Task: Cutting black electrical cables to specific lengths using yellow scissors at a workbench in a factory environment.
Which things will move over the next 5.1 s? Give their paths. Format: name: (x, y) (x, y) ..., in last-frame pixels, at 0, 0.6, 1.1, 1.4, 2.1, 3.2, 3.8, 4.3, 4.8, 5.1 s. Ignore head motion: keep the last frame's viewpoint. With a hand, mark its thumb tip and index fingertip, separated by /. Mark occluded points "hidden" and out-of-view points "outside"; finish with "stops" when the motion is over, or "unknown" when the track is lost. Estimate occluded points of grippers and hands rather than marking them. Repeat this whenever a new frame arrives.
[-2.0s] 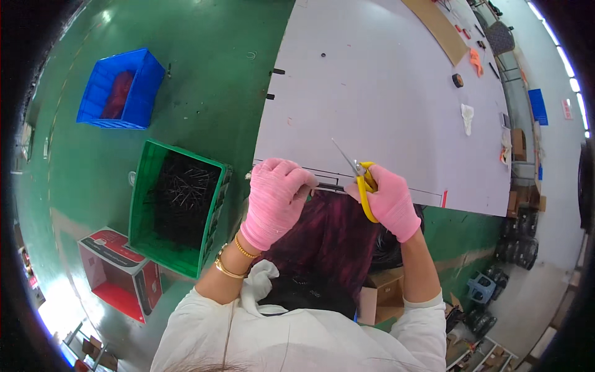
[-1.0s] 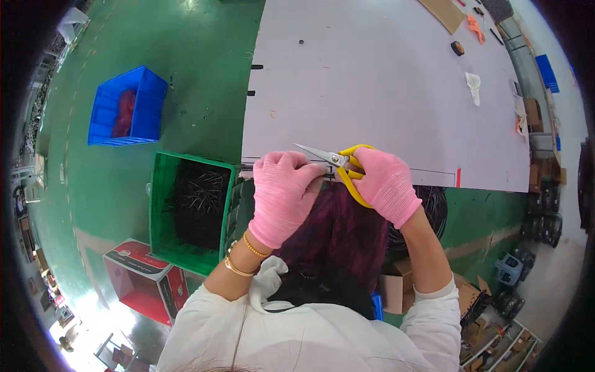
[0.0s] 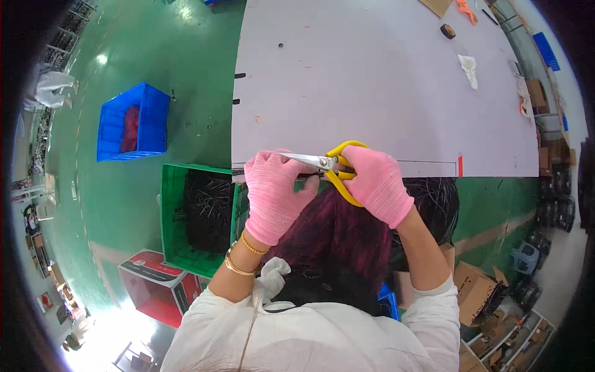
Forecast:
yellow-handled scissors: (331, 165) (336, 243) (331, 237) (332, 237) (333, 244) (342, 181) (329, 178) (329, 177) (336, 170) (350, 163)
bundle of black cables: (319, 174) (341, 184) (343, 191) (343, 191) (362, 202) (291, 174) (318, 183) (321, 186) (316, 177) (319, 174)
left hand: (309, 180)/(309, 170) (308, 189)/(309, 184) (311, 198)/(314, 192) (312, 198)/(314, 193) (321, 222)/(345, 202) (250, 212)/(249, 201) (319, 180)/(310, 174) (317, 182)/(310, 175) (305, 180)/(302, 172) (301, 177)/(300, 171)
right hand: (336, 173)/(346, 164) (320, 246)/(325, 249) (316, 244)/(316, 245) (314, 244)/(317, 246) (317, 255)/(320, 258) (331, 186)/(344, 181) (326, 182)/(333, 170) (328, 182)/(333, 170) (331, 177)/(342, 166) (344, 170)/(354, 160)

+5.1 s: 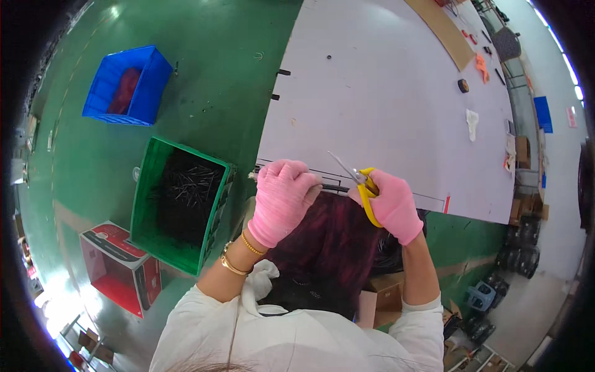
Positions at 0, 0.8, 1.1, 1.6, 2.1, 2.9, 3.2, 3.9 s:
yellow-handled scissors: (362, 183) (345, 178) (344, 179) (355, 247) (325, 245) (325, 247) (328, 254) (374, 246)
bundle of black cables: (333, 188) (337, 186) (335, 187) (349, 195) (352, 208) (353, 211) (370, 224) (347, 236)
left hand: (315, 187)/(317, 181) (326, 190)/(329, 182) (324, 189)/(328, 183) (318, 192)/(322, 186) (320, 206)/(324, 203) (318, 208)/(327, 200) (330, 231)/(355, 213) (323, 254)/(346, 241)
right hand: (356, 189)/(365, 181) (349, 184)/(357, 179) (348, 188)/(354, 179) (348, 243)/(342, 248) (310, 250)/(309, 252) (308, 249)/(310, 255) (312, 259)/(313, 264) (353, 237)/(361, 229)

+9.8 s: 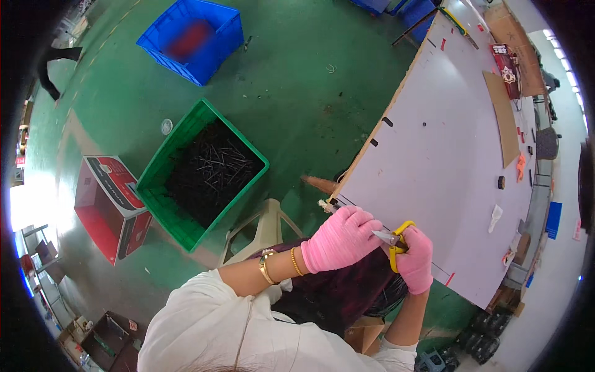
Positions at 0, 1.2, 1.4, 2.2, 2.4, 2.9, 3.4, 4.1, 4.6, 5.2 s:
yellow-handled scissors: (394, 242) (393, 241) (391, 241) (384, 238) (397, 239) (401, 232) (392, 225) (388, 223) (386, 229) (344, 282)
bundle of black cables: (383, 244) (381, 243) (381, 242) (371, 232) (380, 236) (378, 234) (375, 232) (376, 231) (374, 229) (387, 254)
left hand: (371, 241)/(377, 235) (370, 240)/(375, 230) (370, 240)/(375, 231) (361, 234)/(372, 229) (363, 231)/(374, 227) (362, 230)/(373, 226) (361, 229)/(374, 226) (370, 234)/(377, 228) (367, 230)/(371, 225) (361, 243)/(372, 242)
right hand: (384, 243)/(400, 241) (385, 243)/(398, 239) (384, 243)/(398, 240) (382, 240)/(395, 237) (389, 244)/(401, 239) (393, 239)/(405, 231) (393, 233)/(401, 229) (389, 231)/(396, 226) (385, 239)/(394, 234) (329, 287)/(331, 288)

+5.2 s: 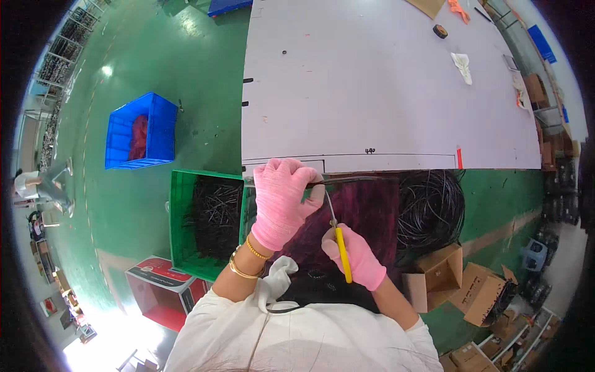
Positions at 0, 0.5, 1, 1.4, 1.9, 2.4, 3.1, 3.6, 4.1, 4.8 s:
yellow-handled scissors: (337, 232) (335, 230) (335, 236) (341, 245) (369, 208) (316, 166) (316, 165) (339, 160) (343, 155) (334, 155)
bundle of black cables: (344, 179) (346, 183) (349, 187) (363, 189) (329, 204) (265, 170) (267, 169) (316, 172) (319, 171) (322, 171)
left hand: (311, 187)/(314, 180) (312, 192)/(315, 187) (317, 206)/(336, 185) (322, 215)/(341, 199) (260, 227)/(271, 197) (303, 192)/(303, 181) (306, 185)/(304, 176) (291, 184)/(300, 174) (286, 183)/(300, 168) (318, 176)/(317, 166)
right hand: (325, 245)/(328, 245) (322, 240)/(322, 243) (322, 242)/(326, 251) (323, 251)/(331, 255) (356, 204)/(356, 196) (314, 177)/(325, 169) (312, 177)/(321, 165) (328, 172)/(348, 164) (338, 165)/(361, 159) (341, 161)/(360, 161)

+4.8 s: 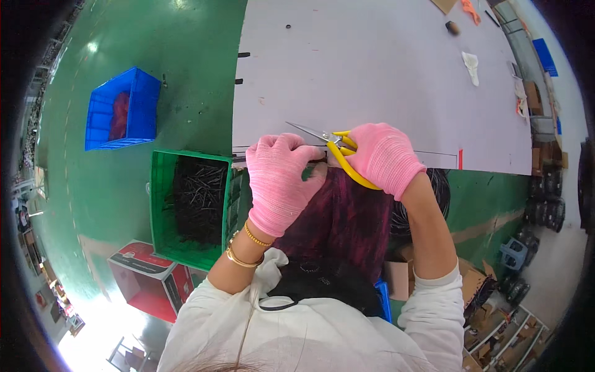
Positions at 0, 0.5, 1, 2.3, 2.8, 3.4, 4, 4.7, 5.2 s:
yellow-handled scissors: (334, 143) (335, 143) (348, 219) (330, 223) (375, 193) (298, 153) (307, 151) (349, 149) (346, 145)
bundle of black cables: (321, 161) (317, 159) (340, 164) (358, 170) (347, 184) (249, 162) (256, 154) (313, 161) (313, 160)
left hand: (317, 166)/(317, 155) (314, 165)/(313, 154) (311, 167)/(312, 158) (318, 189)/(343, 174) (307, 201)/(325, 186) (288, 187)/(290, 179) (298, 178)/(295, 165) (286, 176)/(289, 171) (278, 173)/(282, 168)
right hand: (342, 152)/(361, 152) (333, 158)/(355, 149) (330, 227)/(337, 224) (312, 230)/(320, 241) (358, 189)/(367, 179) (301, 165)/(313, 154) (303, 164)/(316, 152) (336, 163)/(358, 154) (344, 155)/(360, 149)

